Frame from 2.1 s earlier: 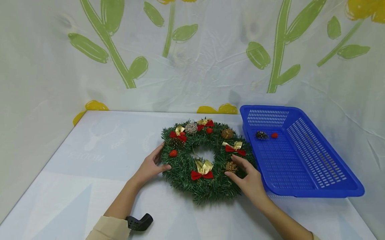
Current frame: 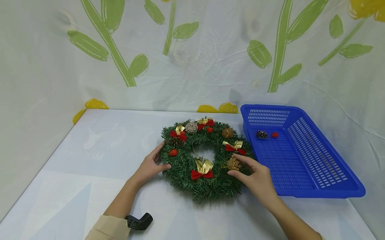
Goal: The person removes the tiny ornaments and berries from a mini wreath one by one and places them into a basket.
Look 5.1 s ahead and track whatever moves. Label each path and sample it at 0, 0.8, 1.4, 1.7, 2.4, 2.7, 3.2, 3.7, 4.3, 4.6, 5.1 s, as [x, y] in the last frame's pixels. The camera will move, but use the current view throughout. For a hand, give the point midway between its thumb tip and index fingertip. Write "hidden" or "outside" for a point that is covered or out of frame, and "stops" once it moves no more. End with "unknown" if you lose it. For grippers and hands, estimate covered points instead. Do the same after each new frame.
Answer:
gold pine cone: [233, 165] [243, 164] [254, 158] [258, 154] [265, 137] [267, 132] [271, 121] [273, 114] [284, 110] [286, 114] [288, 125]
right hand: [230, 165] [241, 163] [252, 158] [256, 153] [264, 136] [267, 130] [269, 121] [272, 113] [283, 110] [283, 113] [287, 125]

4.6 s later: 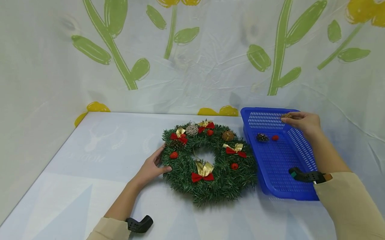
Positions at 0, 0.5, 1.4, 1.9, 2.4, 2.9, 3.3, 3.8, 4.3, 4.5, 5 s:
gold pine cone: [286, 117] [288, 128] [284, 137] stops
right hand: [283, 116] [287, 127] [285, 135] [288, 134] [289, 125] [289, 118] [282, 119] [272, 128] [259, 145] [252, 149] [234, 157]

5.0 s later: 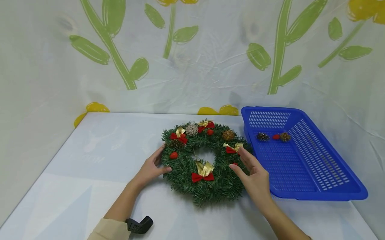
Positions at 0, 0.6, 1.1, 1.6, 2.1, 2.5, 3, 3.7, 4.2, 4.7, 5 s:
red berry: [235, 164] [235, 164] [235, 164] [235, 164] [236, 169] [234, 169] [230, 170] [238, 167] [257, 152] [263, 145] [268, 140]
right hand: [234, 157] [234, 163] [234, 165] [234, 166] [232, 168] [229, 169] [227, 171] [238, 168] [256, 153] [263, 147] [267, 141]

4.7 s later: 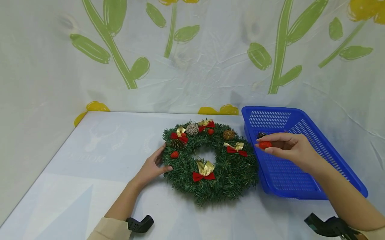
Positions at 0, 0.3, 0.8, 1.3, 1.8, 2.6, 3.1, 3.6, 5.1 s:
red berry: [265, 145] [270, 140] [272, 129] [269, 133] [260, 143] [261, 146] stops
right hand: [264, 146] [268, 141] [270, 130] [268, 133] [260, 145] [260, 147] [258, 140] [260, 129] [230, 123]

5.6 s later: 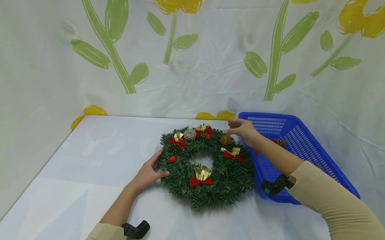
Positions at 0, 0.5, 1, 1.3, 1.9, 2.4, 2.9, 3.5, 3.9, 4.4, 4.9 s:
gold pine cone: [225, 140] [225, 139] [224, 138] [224, 138] [223, 133] [220, 130] [219, 128] [234, 118] [256, 116] [280, 124] [276, 133]
right hand: [226, 127] [222, 137] [222, 136] [222, 136] [222, 132] [218, 129] [219, 128] [233, 116] [255, 114] [281, 124] [276, 133]

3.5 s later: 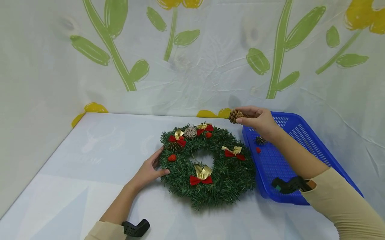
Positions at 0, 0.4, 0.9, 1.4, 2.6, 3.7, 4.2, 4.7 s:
gold pine cone: [235, 117] [258, 115] [283, 123] [278, 132] [269, 148] stops
right hand: [235, 115] [257, 113] [283, 123] [279, 132] [270, 148] [271, 140] [267, 132] [259, 124]

